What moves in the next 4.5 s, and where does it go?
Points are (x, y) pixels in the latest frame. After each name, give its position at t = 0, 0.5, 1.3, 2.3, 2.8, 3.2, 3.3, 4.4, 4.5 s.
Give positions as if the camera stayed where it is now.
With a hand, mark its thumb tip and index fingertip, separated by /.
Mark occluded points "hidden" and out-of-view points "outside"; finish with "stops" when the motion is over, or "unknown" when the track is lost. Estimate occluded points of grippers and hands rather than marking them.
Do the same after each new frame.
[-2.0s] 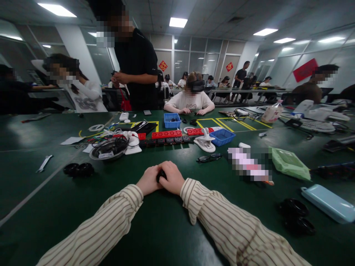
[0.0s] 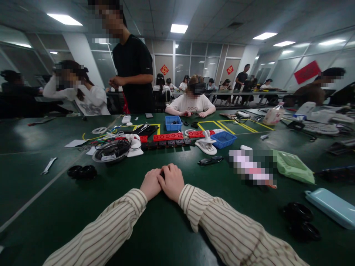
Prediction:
left hand: (162, 178)/(165, 175) (164, 184)/(167, 176) (164, 186)/(166, 177) (170, 184)/(166, 175) (169, 186)/(166, 173) stops
right hand: (159, 176)/(162, 173) (160, 181)/(159, 172) (161, 181)/(158, 176) outside/(262, 264) (176, 183)/(177, 176) (164, 183)/(160, 176) (163, 183)/(160, 176) (161, 181)/(166, 172) (162, 181)/(165, 174)

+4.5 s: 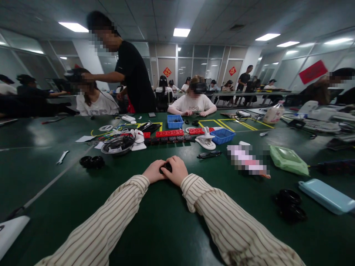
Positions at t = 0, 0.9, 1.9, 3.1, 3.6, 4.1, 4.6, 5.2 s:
right hand: (163, 169)/(166, 163) (167, 170)/(164, 167) (168, 172)/(164, 166) (165, 170)/(170, 162) (167, 174)/(167, 168) (165, 170)/(171, 164) (169, 174)/(166, 169) (165, 172)/(171, 167)

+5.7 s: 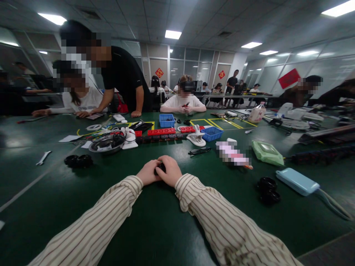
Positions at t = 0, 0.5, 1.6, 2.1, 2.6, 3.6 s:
right hand: (158, 168)/(158, 162) (155, 168)/(162, 163) (158, 169)/(159, 164) (156, 168)/(162, 163) stops

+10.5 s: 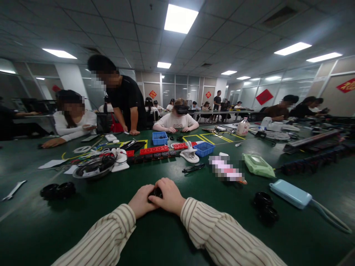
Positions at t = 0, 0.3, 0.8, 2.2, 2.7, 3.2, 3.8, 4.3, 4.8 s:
black plastic cable gland: (156, 195) (154, 197) (156, 195) (156, 198) (156, 196) (155, 200) (152, 201) (156, 198) (156, 202)
left hand: (159, 203)/(158, 194) (156, 204)/(159, 197) (159, 204)/(158, 194) (158, 205)/(159, 194) (157, 203)/(157, 194) (157, 207)/(159, 196) (157, 209)/(160, 195) (159, 208)/(158, 197) (160, 212)/(162, 196)
right hand: (151, 199)/(156, 190) (156, 203)/(150, 202) (152, 197)/(157, 190) (154, 203)/(150, 192) (154, 201)/(154, 193) (149, 209)/(149, 193) (154, 210)/(147, 202) (152, 202)/(156, 195) (153, 205)/(151, 195)

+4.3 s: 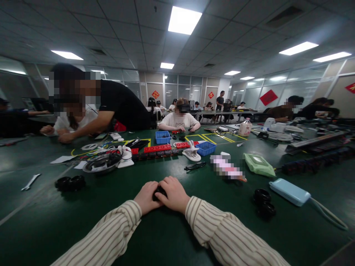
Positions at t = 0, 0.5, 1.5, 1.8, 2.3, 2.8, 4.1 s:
left hand: (162, 201)/(161, 191) (164, 205)/(166, 190) (164, 207)/(165, 189) (163, 202)/(163, 194) (164, 208)/(165, 186) (163, 204)/(164, 190) (164, 204)/(162, 192)
right hand: (157, 195)/(160, 189) (157, 197)/(155, 188) (156, 195)/(160, 187) (158, 194)/(158, 191) (158, 191)/(163, 181) (160, 195)/(158, 190) (156, 195)/(161, 185)

